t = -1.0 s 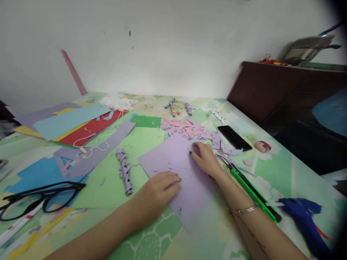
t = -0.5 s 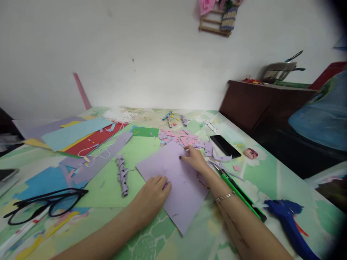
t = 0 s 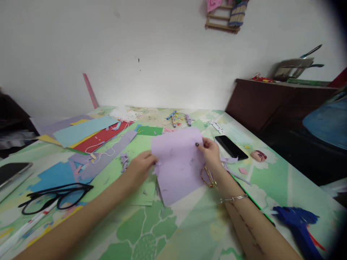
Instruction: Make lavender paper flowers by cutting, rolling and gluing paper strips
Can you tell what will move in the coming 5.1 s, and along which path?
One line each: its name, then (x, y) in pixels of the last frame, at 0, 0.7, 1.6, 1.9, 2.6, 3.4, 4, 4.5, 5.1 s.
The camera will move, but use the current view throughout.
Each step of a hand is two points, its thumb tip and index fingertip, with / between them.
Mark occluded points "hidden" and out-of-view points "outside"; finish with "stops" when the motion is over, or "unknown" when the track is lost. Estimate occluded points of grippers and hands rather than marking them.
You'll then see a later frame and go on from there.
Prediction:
lavender paper sheet: (179, 163) (225, 112) (211, 140) (206, 148) (184, 167) (182, 169) (173, 166) (177, 160) (183, 156)
left hand: (152, 162)/(157, 166) (177, 223)/(189, 201) (150, 180)/(156, 169) (146, 188)/(156, 171) (162, 211)/(171, 182) (164, 200)/(172, 196) (167, 196)/(171, 196) (185, 239)/(196, 210) (158, 188)/(162, 192)
right hand: (196, 144)/(197, 140) (248, 131)/(252, 133) unknown

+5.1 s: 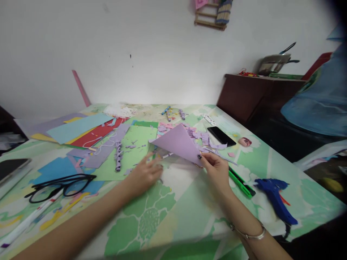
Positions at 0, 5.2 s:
lavender paper sheet: (179, 143) (176, 156)
left hand: (158, 171)/(161, 176) (168, 189)/(173, 179)
right hand: (200, 156)/(199, 156) (214, 172)/(202, 163)

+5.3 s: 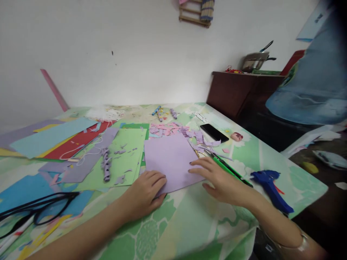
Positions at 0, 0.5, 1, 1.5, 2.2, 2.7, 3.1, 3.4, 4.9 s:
left hand: (164, 192)/(169, 185) (159, 185)/(162, 188) (154, 185)/(151, 193) (149, 176)/(149, 182) (149, 169)/(149, 176) (147, 208)/(155, 202) (142, 224)/(149, 219) (143, 217)/(157, 218) (148, 211)/(154, 216)
right hand: (208, 179)/(191, 172) (188, 177)/(186, 180) (192, 176)/(195, 179) (193, 176)/(196, 179) (192, 177)/(196, 179) (170, 195)/(164, 196) (160, 202)/(158, 208) (166, 208)/(159, 211) (164, 205)/(159, 208)

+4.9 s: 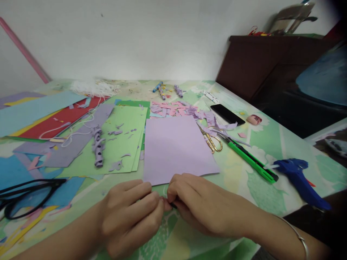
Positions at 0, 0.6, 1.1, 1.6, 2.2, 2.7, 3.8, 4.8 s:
left hand: (155, 211)/(163, 214) (151, 208)/(161, 209) (164, 179)/(165, 180) (160, 176)/(159, 185) (155, 171)/(146, 180) (153, 172)/(142, 181) (161, 183)/(182, 176) (179, 196)/(186, 181)
right hand: (176, 201)/(169, 205) (179, 199)/(175, 203) (206, 177)/(194, 173) (203, 165)/(202, 168) (210, 161)/(213, 164) (209, 160)/(215, 164) (209, 160)/(216, 165) (186, 200)/(185, 173)

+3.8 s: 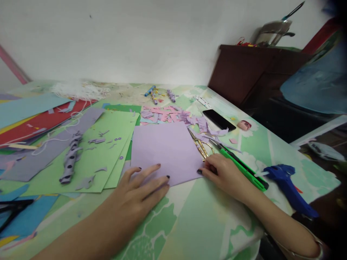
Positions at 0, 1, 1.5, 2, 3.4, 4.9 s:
left hand: (148, 198)/(171, 189) (168, 212)/(176, 194) unknown
right hand: (201, 169)/(208, 174) (175, 217)/(175, 185) (199, 209)/(190, 179) (191, 201)/(187, 178) (216, 199)/(209, 177) (228, 243)/(203, 195)

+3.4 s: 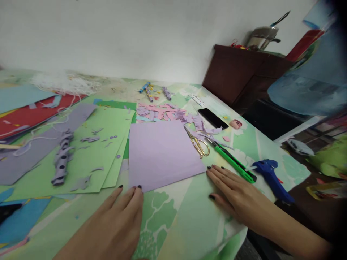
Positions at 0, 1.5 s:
left hand: (141, 249)/(142, 205) (120, 225)/(142, 208)
right hand: (212, 192)/(206, 172) (224, 230)/(201, 189)

